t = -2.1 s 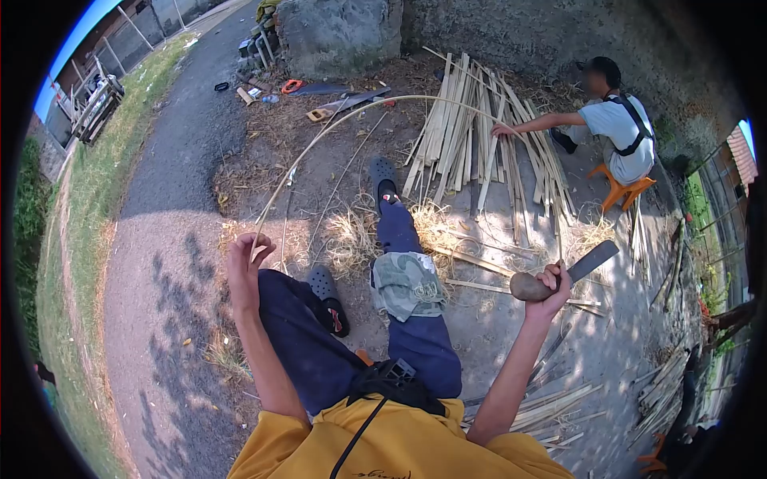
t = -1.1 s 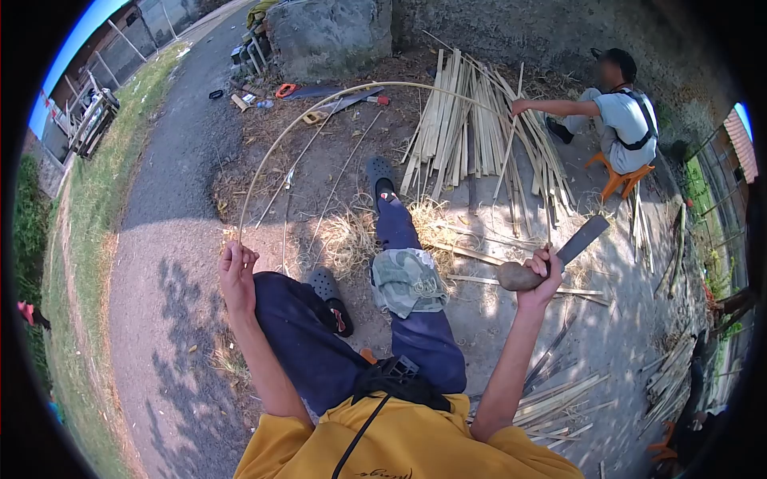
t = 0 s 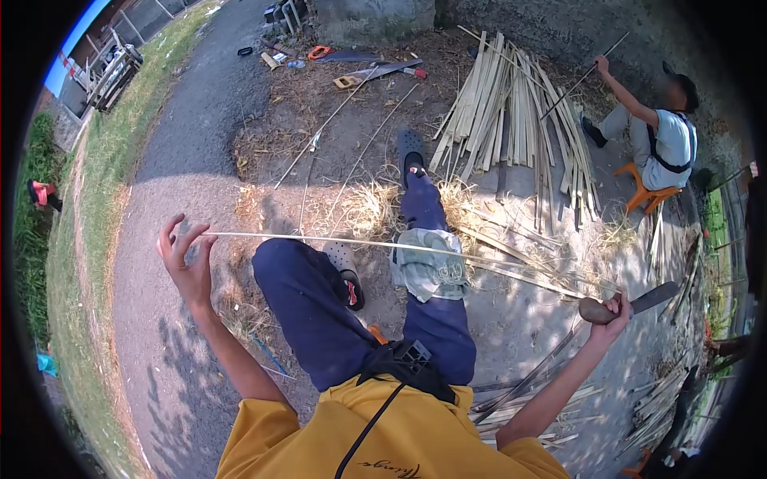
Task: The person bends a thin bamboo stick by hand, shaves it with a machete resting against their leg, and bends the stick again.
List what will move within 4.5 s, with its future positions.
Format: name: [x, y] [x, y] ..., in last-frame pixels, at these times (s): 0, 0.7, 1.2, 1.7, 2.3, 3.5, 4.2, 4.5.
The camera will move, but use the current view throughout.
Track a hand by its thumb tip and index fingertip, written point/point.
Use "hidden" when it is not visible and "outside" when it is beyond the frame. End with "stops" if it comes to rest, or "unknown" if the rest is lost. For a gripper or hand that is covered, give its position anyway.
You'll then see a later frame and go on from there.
thin bamboo stick: [401, 245] [391, 243] [290, 150] [409, 185] [406, 301] [430, 282] [418, 292] [386, 320]
machete with wooden handle: [633, 305] [597, 320] [594, 308] [607, 284] [455, 246] [405, 263] [407, 256] [417, 248]
left hand: [207, 231]/[202, 225] [363, 236]/[369, 213] [265, 131]/[277, 103] [393, 201]/[414, 187] [421, 286]/[428, 298] [419, 292]/[421, 298] [404, 304]/[407, 308] [340, 353]/[345, 357]
right hand: [624, 291]/[622, 288] [588, 310]/[586, 311] [577, 303]/[571, 300] [581, 300]/[573, 304] [471, 299]/[482, 296] [435, 293]/[449, 284] [435, 288]/[450, 284] [443, 281]/[457, 287]

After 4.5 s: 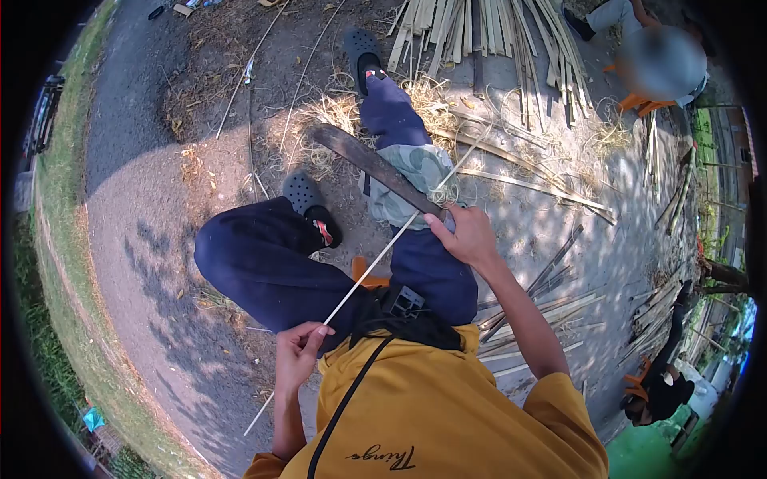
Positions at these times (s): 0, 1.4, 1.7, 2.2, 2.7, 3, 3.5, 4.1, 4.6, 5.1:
thin bamboo stick: [366, 273] [355, 269] [406, 237] [418, 220] [414, 225] [383, 269] [312, 321] [213, 216] [360, 170] [381, 191]
machete with wooden handle: [387, 176] [387, 166] [367, 187] [368, 192] [375, 183] [378, 176] [381, 165] [492, 179] [468, 209] [456, 217]
left hand: [323, 326]/[330, 329] [302, 327]/[308, 332] [395, 253]/[399, 258] [408, 228]/[416, 241] [404, 237]/[408, 252] [377, 279]/[378, 295] [263, 374]/[263, 388] [186, 332]/[198, 349] [282, 244]/[284, 257] [311, 233]/[313, 240]
right hand: [427, 215]/[445, 215] [430, 218]/[439, 215] [418, 230]/[430, 214] [421, 228]/[435, 212] [422, 222]/[434, 213] [425, 215]/[440, 214] [426, 216]/[441, 216] [499, 209]/[481, 226] [471, 238]/[482, 246] [457, 242]/[469, 241]

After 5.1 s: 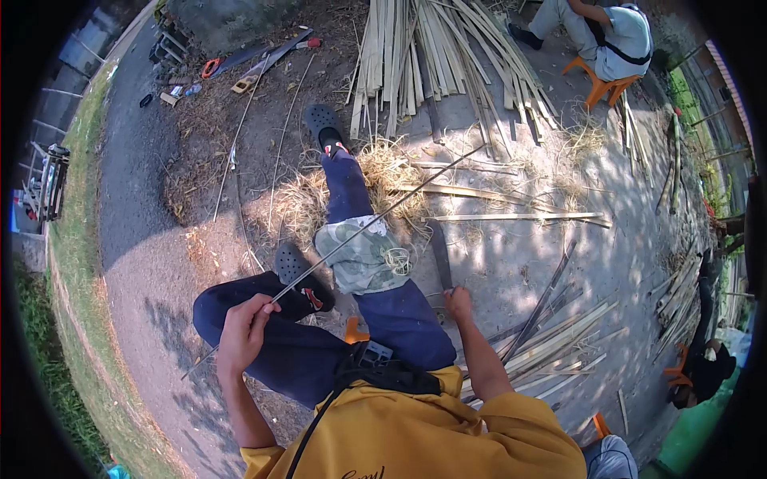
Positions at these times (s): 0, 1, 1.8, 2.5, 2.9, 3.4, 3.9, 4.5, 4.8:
thin bamboo stick: [321, 260] [317, 267] [325, 172] [268, 112] [248, 98] [263, 95] [275, 93] [312, 292] [306, 332]
machete with wooden handle: [442, 263] [436, 279] stops
left hand: [268, 301]/[272, 306] [187, 300]/[177, 289] [183, 298]/[183, 298] [140, 314]/[167, 284] [135, 312]/[164, 276] [139, 303]/[170, 268] [140, 302]/[171, 270] [158, 374]/[114, 344] [322, 368]/[291, 309]
right hand: [443, 289]/[457, 285] [525, 226]/[514, 225] [558, 201]/[548, 210] [591, 208]/[537, 162] [584, 210]/[534, 158] [587, 214]/[536, 158] [514, 201]/[516, 169] [524, 245]/[513, 249] [436, 262]/[430, 268]

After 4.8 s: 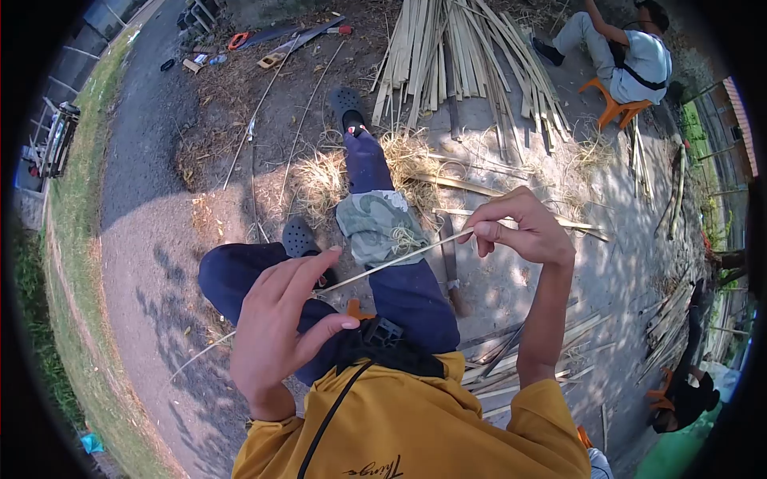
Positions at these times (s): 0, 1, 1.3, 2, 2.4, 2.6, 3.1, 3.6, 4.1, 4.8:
thin bamboo stick: [336, 285] [366, 259] [353, 261] [335, 271] [335, 273] [336, 273] [358, 275] [357, 265] [347, 276] [333, 301]
machete with wooden handle: [451, 263] [450, 255] [448, 252] [471, 227] [417, 272] [428, 267] [367, 205] [341, 210] [331, 213] [327, 219]
left hand: [354, 320]/[333, 252] [379, 246]/[387, 257] [369, 248]/[378, 253] [346, 250]/[354, 256] [348, 251]/[357, 259] [348, 252]/[357, 259] [371, 248]/[378, 258] [369, 249]/[374, 255] [364, 246]/[367, 247] [345, 281]/[348, 286]
right hand: [474, 225]/[465, 233] [446, 287]/[464, 282] [447, 288]/[461, 281] [481, 269]/[474, 277] [460, 314]/[463, 311] [467, 313]/[471, 307] [411, 259]/[421, 247] [390, 248]/[409, 239] [382, 250]/[402, 238] [377, 252]/[397, 241]

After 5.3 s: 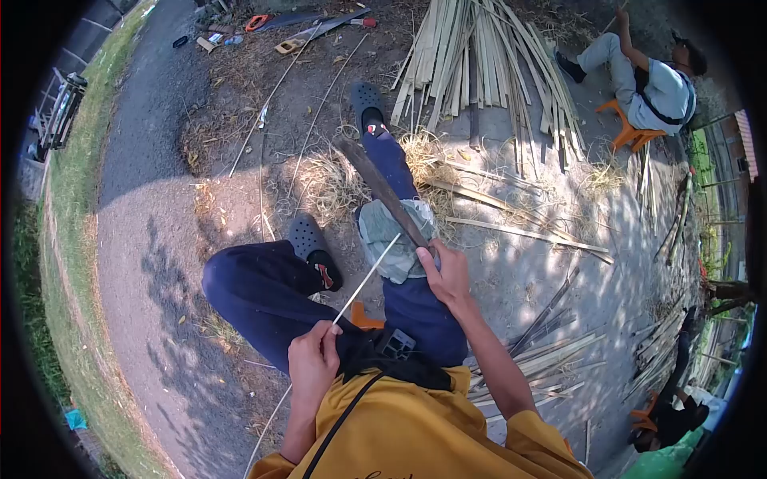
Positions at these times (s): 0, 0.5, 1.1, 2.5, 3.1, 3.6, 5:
thin bamboo stick: [324, 335] [348, 317] [352, 323] [338, 347] [331, 341] [326, 340] [369, 320]
machete with wooden handle: [391, 202] [379, 218] [371, 218] [369, 217] [371, 221] [490, 170] [567, 247]
left hand: [331, 324]/[335, 329] [383, 282]/[385, 286] [379, 291]/[383, 296] [357, 319]/[359, 325] [342, 327]/[344, 334] [352, 324]/[353, 329] [213, 365]/[206, 358]
right hand: [419, 246]/[428, 247] [422, 262]/[437, 257] [410, 256]/[428, 252] [407, 255]/[425, 249] [412, 259]/[429, 256] [455, 265]/[469, 262] [535, 254]/[544, 254]

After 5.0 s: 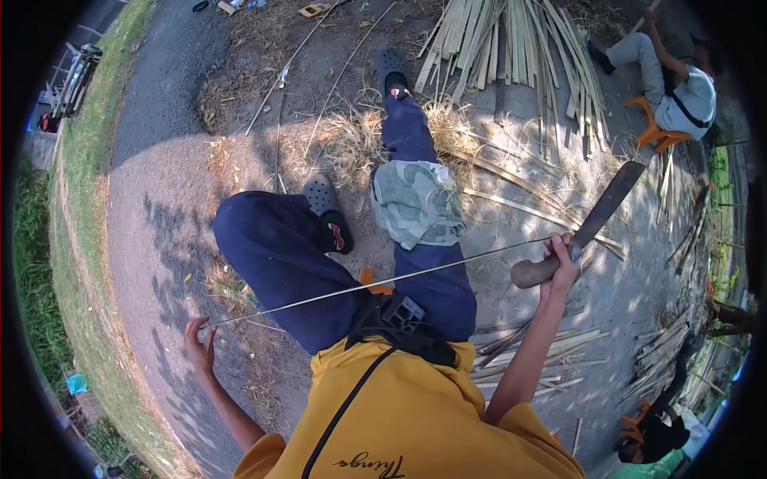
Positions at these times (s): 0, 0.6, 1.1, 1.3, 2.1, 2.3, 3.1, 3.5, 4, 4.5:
thin bamboo stick: [378, 283] [376, 197] [339, 70] [352, 54] [363, 47] [373, 51] [367, 267] [377, 271] stops
machete with wooden handle: [587, 230] [582, 233] [563, 229] [565, 229] [563, 231] [564, 232] [573, 219] [564, 203] [448, 165] [399, 189]
left hand: [213, 323]/[206, 315] [202, 314]/[210, 320] [180, 286]/[203, 262] [170, 278]/[199, 241] [170, 275]/[197, 232] [171, 273]/[195, 233] [146, 291]/[118, 264] [416, 265]/[417, 249] [412, 230]/[417, 240] [394, 263]/[384, 250]
right hand: [554, 233]/[563, 235] [555, 229]/[562, 231] [543, 225]/[548, 230] [546, 224]/[550, 229] [547, 225]/[549, 229] [547, 225]/[549, 229] [536, 229]/[550, 229] [521, 221]/[538, 220] [467, 230]/[481, 232] [429, 238]/[446, 233]

